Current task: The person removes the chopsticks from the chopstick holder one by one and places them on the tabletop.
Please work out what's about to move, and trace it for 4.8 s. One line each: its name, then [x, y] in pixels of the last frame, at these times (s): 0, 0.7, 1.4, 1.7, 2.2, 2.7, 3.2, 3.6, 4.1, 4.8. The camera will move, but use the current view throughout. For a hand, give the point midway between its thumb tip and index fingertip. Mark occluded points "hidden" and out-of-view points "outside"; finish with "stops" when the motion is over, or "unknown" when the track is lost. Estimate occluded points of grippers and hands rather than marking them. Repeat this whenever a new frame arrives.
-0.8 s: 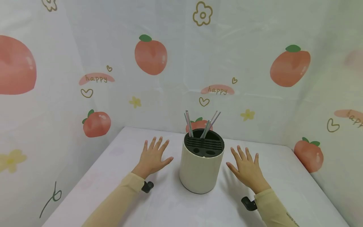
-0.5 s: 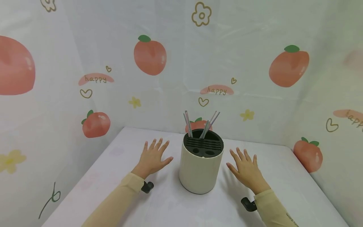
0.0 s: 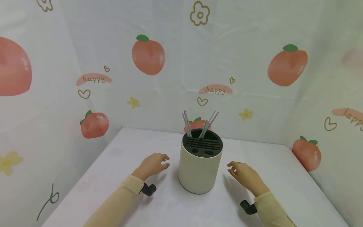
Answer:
purple chopstick: [188, 124] [188, 124] [188, 124] [188, 124] [188, 124] [188, 124] [188, 124] [186, 119] [172, 90] [163, 170]
left hand: [167, 164] [176, 128] [183, 121] [183, 122] [185, 122] [185, 122] [184, 122] [182, 113] [163, 68] [166, 146]
right hand: [228, 170] [226, 143] [216, 139] stops

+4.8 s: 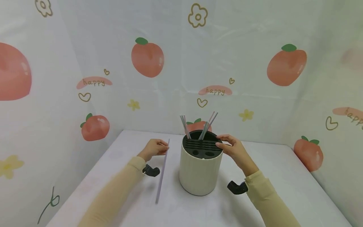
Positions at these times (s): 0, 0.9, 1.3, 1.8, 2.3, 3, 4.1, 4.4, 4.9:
purple chopstick: [163, 172] [164, 179] stops
green chopstick: [186, 127] [186, 127] [186, 127] [186, 127] [186, 127] [186, 127] [174, 98] [160, 105] [151, 169]
left hand: [166, 148] [166, 160] [166, 161] [166, 160] [171, 124] [182, 129] [167, 81] [155, 86] [153, 144]

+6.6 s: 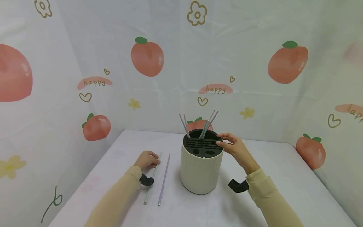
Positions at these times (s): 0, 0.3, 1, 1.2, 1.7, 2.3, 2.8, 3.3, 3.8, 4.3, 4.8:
blue chopstick: [184, 125] [184, 125] [184, 125] [184, 126] [184, 126] [184, 113] [155, 99] [143, 158] [141, 173] [141, 176] [141, 177]
left hand: [156, 162] [156, 156] [180, 123] [182, 126] [183, 129] [180, 105] [147, 83] [143, 134] [145, 157] [146, 161] [146, 162]

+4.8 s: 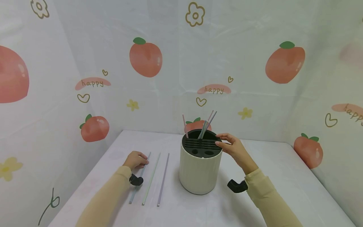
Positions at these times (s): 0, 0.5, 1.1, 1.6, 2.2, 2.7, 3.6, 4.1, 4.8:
pink chopstick: [185, 126] [185, 126] [185, 126] [185, 126] [185, 126] [180, 115] [133, 145] [129, 173] [130, 177]
left hand: [145, 163] [144, 162] [163, 125] [183, 128] [186, 131] [177, 110] [135, 127] [132, 158] [135, 164]

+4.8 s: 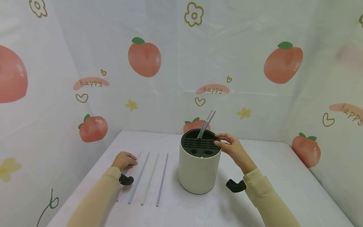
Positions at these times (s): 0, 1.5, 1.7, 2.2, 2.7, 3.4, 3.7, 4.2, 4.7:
pink chopstick: [129, 177] [125, 183] stops
blue chopstick: [201, 130] [201, 130] [201, 130] [201, 130] [202, 129] [180, 98] [158, 107] [139, 155] [133, 173]
left hand: [134, 164] [162, 116] [179, 115] [200, 128] [200, 133] [176, 86] [156, 89] [141, 137] [136, 158]

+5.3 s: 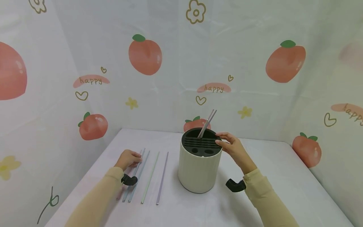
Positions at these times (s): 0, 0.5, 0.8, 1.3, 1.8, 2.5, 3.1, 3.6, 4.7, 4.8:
blue chopstick: [134, 175] [135, 176] [135, 176] [136, 175] [128, 188] stops
green chopstick: [204, 127] [204, 127] [204, 127] [204, 127] [204, 127] [204, 127] [205, 125] [188, 102] [144, 171] [144, 172]
left hand: [138, 160] [139, 162] [139, 162] [140, 162] [146, 140] [197, 120] [204, 132] [187, 91] [146, 152] [147, 154]

